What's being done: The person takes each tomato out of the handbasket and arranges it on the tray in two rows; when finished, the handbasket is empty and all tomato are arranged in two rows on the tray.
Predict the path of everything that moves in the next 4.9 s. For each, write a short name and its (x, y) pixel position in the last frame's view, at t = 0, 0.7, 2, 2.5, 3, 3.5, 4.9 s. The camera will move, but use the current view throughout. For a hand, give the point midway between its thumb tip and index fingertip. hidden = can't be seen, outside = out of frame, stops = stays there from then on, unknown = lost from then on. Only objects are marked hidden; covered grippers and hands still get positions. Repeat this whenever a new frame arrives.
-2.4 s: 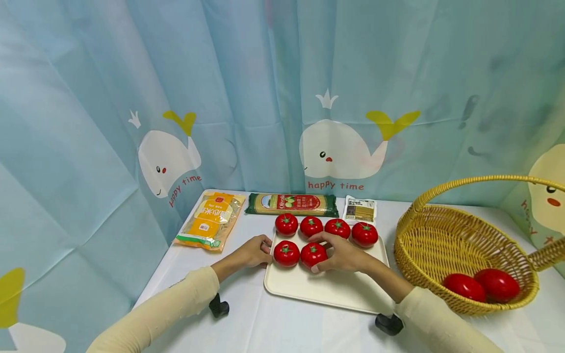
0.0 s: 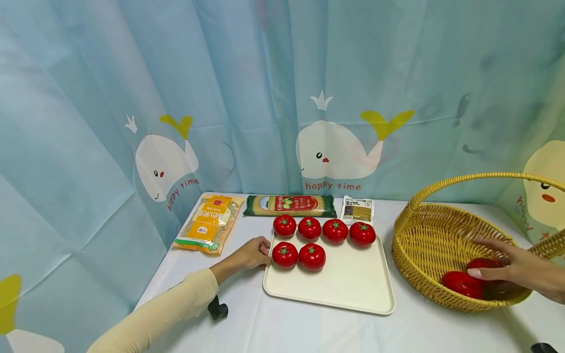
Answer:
red tomato: (485, 273) (447, 249) (486, 268) (484, 266) (456, 247) stops
right hand: (484, 251) (476, 232) (488, 244) (482, 245) (467, 232) (461, 226) (454, 239)

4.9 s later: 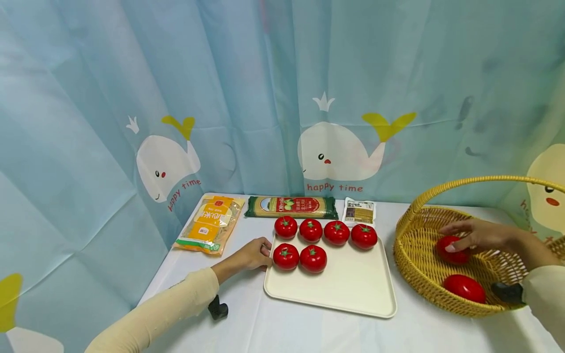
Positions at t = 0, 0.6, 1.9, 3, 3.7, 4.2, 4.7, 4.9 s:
red tomato: (454, 250) (454, 249) (451, 242) (421, 250) (379, 255) (366, 259) (357, 262) (353, 260)
right hand: (456, 242) (457, 246) (458, 236) (429, 243) (386, 252) (374, 259) (363, 256) (360, 255)

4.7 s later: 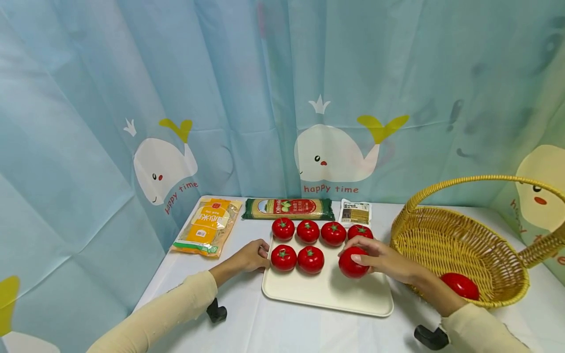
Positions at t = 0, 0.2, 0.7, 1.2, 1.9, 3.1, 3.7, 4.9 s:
red tomato: (354, 262) (350, 260) (346, 257) (342, 259) stops
right hand: (360, 255) (356, 255) (351, 254) (349, 259) (349, 259) (348, 263) (358, 255) (453, 265)

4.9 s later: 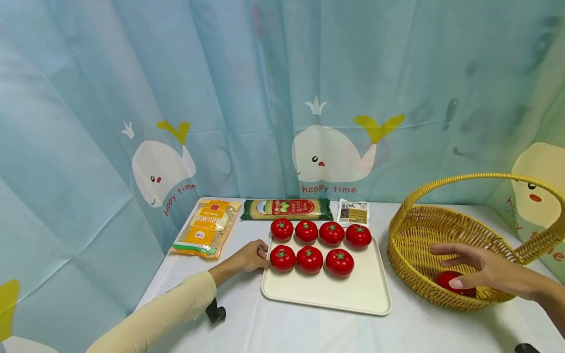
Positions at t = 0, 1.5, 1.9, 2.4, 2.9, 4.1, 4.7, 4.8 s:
red tomato: (456, 284) (449, 276) (449, 276) (444, 272) (437, 260) stops
right hand: (450, 263) (458, 251) (459, 256) (446, 260) (448, 244) (444, 250) stops

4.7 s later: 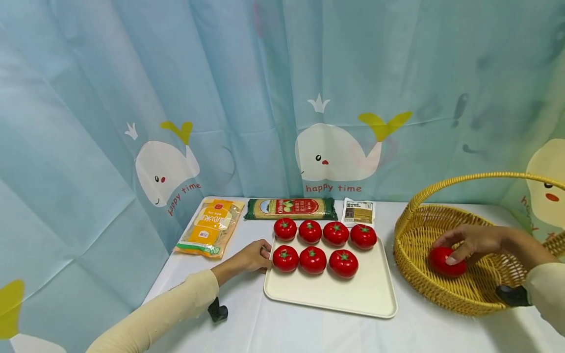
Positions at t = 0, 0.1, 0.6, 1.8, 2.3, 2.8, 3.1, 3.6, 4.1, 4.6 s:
red tomato: (447, 261) (447, 261) (446, 255) (439, 242) (418, 246) (398, 251) (389, 253) (378, 257) (373, 262) (374, 263)
right hand: (453, 256) (453, 256) (452, 248) (449, 233) (429, 243) (404, 250) (393, 253) (381, 248) (375, 257) (378, 260)

